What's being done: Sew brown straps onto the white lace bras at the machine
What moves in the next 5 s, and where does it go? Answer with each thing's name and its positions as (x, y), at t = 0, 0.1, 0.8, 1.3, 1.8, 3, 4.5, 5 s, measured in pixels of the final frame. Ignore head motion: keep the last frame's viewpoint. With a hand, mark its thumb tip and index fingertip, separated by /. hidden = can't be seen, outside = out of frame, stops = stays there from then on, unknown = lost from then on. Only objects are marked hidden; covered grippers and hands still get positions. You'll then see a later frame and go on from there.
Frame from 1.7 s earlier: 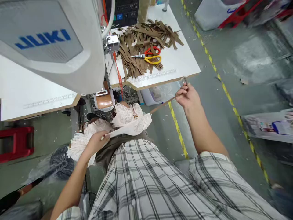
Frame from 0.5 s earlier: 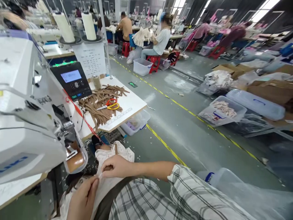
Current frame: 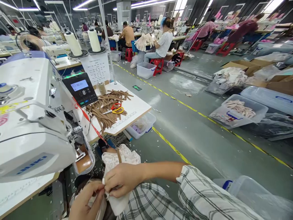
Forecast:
white lace bra: (120, 168) (119, 167) (102, 178) (101, 184) (99, 183) (93, 179) (96, 170) (98, 168)
brown strap: (119, 156) (118, 158) (108, 167) (105, 168) (103, 173) (89, 164) hidden hidden
left hand: (102, 190)/(105, 190) (102, 191)/(104, 189) (98, 186)/(100, 184) (94, 187)/(96, 185) (95, 186)/(96, 185) (78, 182)/(84, 172) (81, 175)/(83, 170) (81, 175)/(83, 168)
right hand: (110, 195)/(110, 195) (109, 196)/(109, 196) (102, 190)/(101, 195) (100, 175)/(101, 179) (99, 180)/(101, 184) (84, 169)/(84, 166) (87, 157)/(84, 160) unknown

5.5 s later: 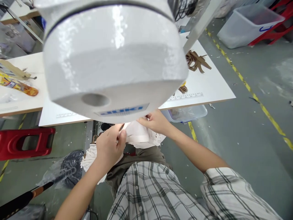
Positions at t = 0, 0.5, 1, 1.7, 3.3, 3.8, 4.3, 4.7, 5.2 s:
white lace bra: (143, 134) (137, 162) (125, 153) (136, 154) (152, 149) (154, 148) (148, 150) (146, 149) (142, 151)
red and yellow scissors: (183, 84) (183, 84) (183, 84) (183, 84) (207, 90) (232, 1) (246, 69) (154, 159) (154, 160)
brown strap: hidden (137, 146) (114, 140) (122, 151) (131, 143) (133, 144) (130, 146) (133, 154) (127, 151)
left hand: (122, 131)/(122, 126) (123, 151)/(127, 152) (105, 146)/(104, 145) (120, 144)/(123, 150) (131, 143)/(129, 143) (132, 141)/(130, 142) (130, 142)/(130, 143) (132, 146)/(135, 146) (125, 141)/(127, 147)
right hand: (136, 118)/(131, 111) (135, 163)/(140, 167) (114, 141)/(115, 139) (125, 145)/(122, 140) (212, 95)/(206, 81) (220, 16)/outside (217, 77)/(219, 62) (154, 161)/(150, 149) (155, 161)/(150, 151)

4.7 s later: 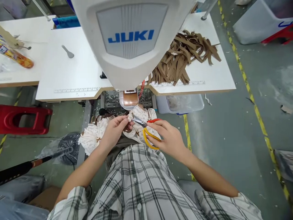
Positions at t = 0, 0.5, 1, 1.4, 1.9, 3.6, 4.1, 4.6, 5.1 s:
white lace bra: (142, 122) (138, 124) (137, 120) (136, 124) (141, 125) (139, 107) (140, 108) (141, 108) (138, 110)
red and yellow scissors: (149, 130) (149, 132) (140, 130) (148, 131) (176, 66) stops
brown strap: (129, 126) (124, 124) (123, 124) (123, 121) (117, 117) hidden hidden hidden hidden
left hand: (130, 119)/(132, 121) (123, 115)/(124, 121) (127, 117)/(126, 121) (119, 114)/(121, 116) (112, 115)/(115, 113) (126, 103)/(127, 98) (126, 103)/(127, 98) (125, 103)/(126, 100) (122, 102)/(124, 101)
right hand: (148, 135)/(146, 124) (149, 136)/(146, 126) (139, 134)/(136, 123) (149, 133)/(145, 125) (166, 81)/(167, 76) unknown

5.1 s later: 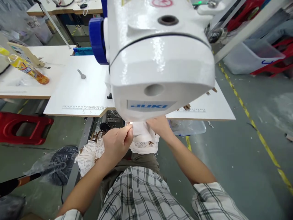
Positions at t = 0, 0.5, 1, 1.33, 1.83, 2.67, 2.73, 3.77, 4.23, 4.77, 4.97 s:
white lace bra: (144, 138) (141, 139) (140, 144) (144, 151) (150, 156) (157, 159) (159, 160) (151, 154) (153, 154) (147, 153) (145, 153)
brown strap: hidden hidden (149, 143) (152, 163) (150, 183) hidden hidden hidden hidden hidden hidden
brown strap: hidden hidden hidden hidden hidden hidden hidden (149, 152) (138, 147) (123, 155) (104, 135)
left hand: (130, 129)/(131, 127) (128, 130)/(130, 127) (138, 150)/(135, 138) (140, 154)/(139, 157) outside (163, 173)/(156, 175) (165, 175)/(157, 176) (145, 162)/(148, 149) (137, 148)/(136, 142) (119, 156)/(117, 151) (90, 129)/(88, 130)
right hand: (142, 112)/(140, 112) (142, 114)/(141, 115) (149, 143)/(148, 142) (146, 175)/(144, 180) (156, 151)/(150, 143) (160, 93)/(160, 92) (156, 85)/(158, 84) (153, 148)/(147, 146) (183, 114)/(171, 118) unknown

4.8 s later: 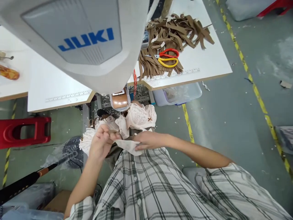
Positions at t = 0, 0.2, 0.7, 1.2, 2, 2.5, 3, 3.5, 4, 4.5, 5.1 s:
white lace bra: (136, 125) (136, 126) (136, 128) (137, 123) (143, 117) (136, 120) (129, 119) (130, 118) (133, 117) (132, 118) (135, 118)
brown strap: (113, 133) (90, 119) (73, 127) (121, 124) (132, 131) (139, 135) (130, 123) (132, 122) (135, 121) (132, 117) (139, 124)
left hand: (108, 134)/(107, 131) (72, 116)/(70, 118) (37, 117)/(39, 120) (123, 129)/(117, 128) (129, 119)/(131, 116) (135, 136)/(130, 142) (126, 123)/(125, 127) (127, 122)/(128, 124) (132, 124)/(131, 126) (131, 123)/(132, 123) (136, 128)/(137, 128)

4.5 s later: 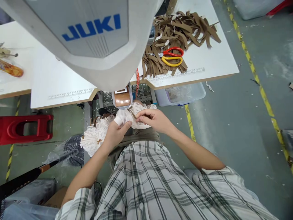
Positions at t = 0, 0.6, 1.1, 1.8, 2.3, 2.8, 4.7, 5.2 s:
white lace bra: (134, 116) (137, 116) (137, 115) (132, 118) (123, 112) (125, 111) (129, 109) (131, 108)
brown strap: (134, 116) (141, 123) (142, 120) (136, 112) (125, 96) (128, 95) hidden hidden
left hand: (133, 121)/(134, 122) (137, 127)/(139, 127) (135, 125)/(133, 126) (122, 121)/(126, 118) (120, 133)/(114, 105) (122, 119)/(123, 103) (128, 112)/(120, 98) (130, 111)/(119, 98)
right hand: (139, 119)/(136, 118) (140, 127)/(139, 125) (139, 125)/(139, 127) (137, 120)/(138, 122) (130, 102)/(137, 99) (126, 101)/(132, 102) unknown

